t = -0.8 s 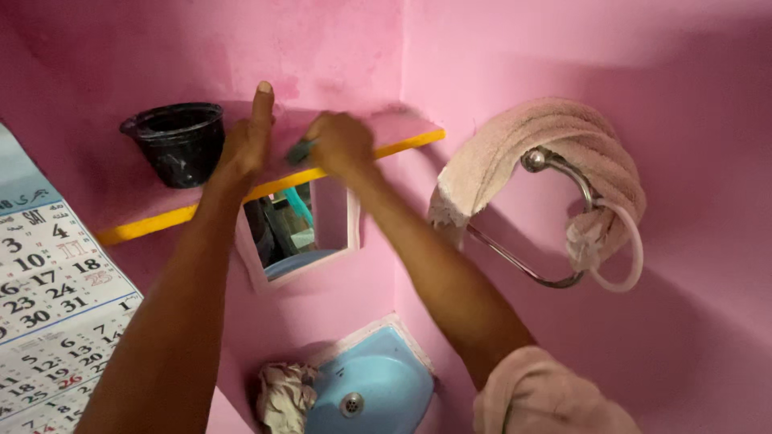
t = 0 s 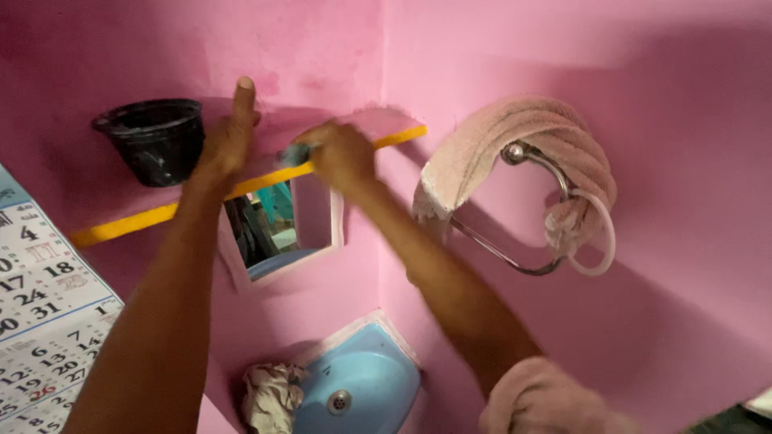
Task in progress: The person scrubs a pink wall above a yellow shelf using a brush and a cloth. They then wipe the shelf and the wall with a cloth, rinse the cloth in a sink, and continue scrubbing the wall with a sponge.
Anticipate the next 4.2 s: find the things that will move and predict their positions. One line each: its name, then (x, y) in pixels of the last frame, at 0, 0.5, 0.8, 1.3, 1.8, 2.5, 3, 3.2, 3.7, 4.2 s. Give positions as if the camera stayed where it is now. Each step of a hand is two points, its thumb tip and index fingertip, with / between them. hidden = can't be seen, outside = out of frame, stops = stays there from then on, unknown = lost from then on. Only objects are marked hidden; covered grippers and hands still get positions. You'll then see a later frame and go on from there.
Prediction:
green scrub pad: (296, 154) (337, 137) (324, 134) (358, 110) (332, 121) (346, 130) (314, 134) (312, 130) (266, 153) (293, 140)
left hand: (245, 85)/(257, 122) (241, 86)/(251, 116) (249, 83)/(258, 122) (263, 90)/(263, 127) (279, 94)/(271, 131) (282, 107)/(283, 135) (250, 88)/(259, 101) (256, 85)/(259, 102) (239, 93)/(248, 114) (221, 87)/(235, 111)
right hand: (327, 150)/(319, 147) (328, 136)/(327, 133) (336, 131)/(336, 130) (370, 102)/(377, 102) (354, 110)/(358, 109) (356, 123)/(362, 122) (321, 130)/(326, 125) (302, 136)/(307, 130) (286, 145)/(293, 137) (299, 132)/(292, 135)

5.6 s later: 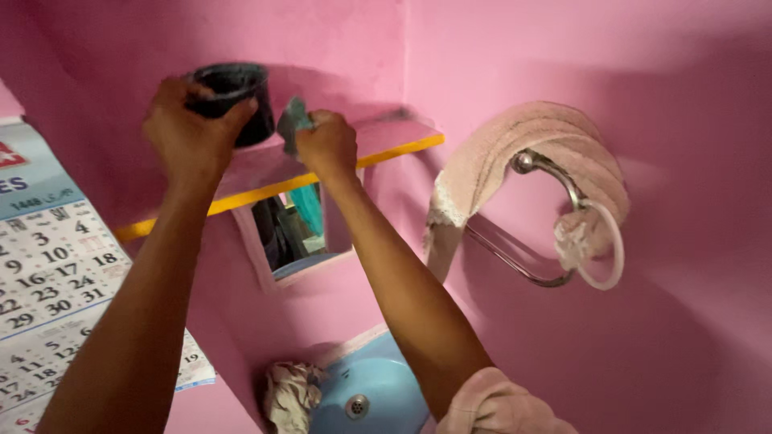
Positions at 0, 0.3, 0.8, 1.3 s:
black plastic pot: (236, 104) (313, 112) (334, 121) (343, 114)
green scrub pad: (294, 124) (349, 124) (367, 123) (291, 162)
left hand: (249, 107)/(207, 102) (322, 112)/(287, 102) (334, 127)/(314, 114) (216, 140)/(213, 131)
right hand: (306, 127)/(306, 119) (341, 130)/(350, 118) (366, 137)/(376, 114) (306, 157)/(306, 150)

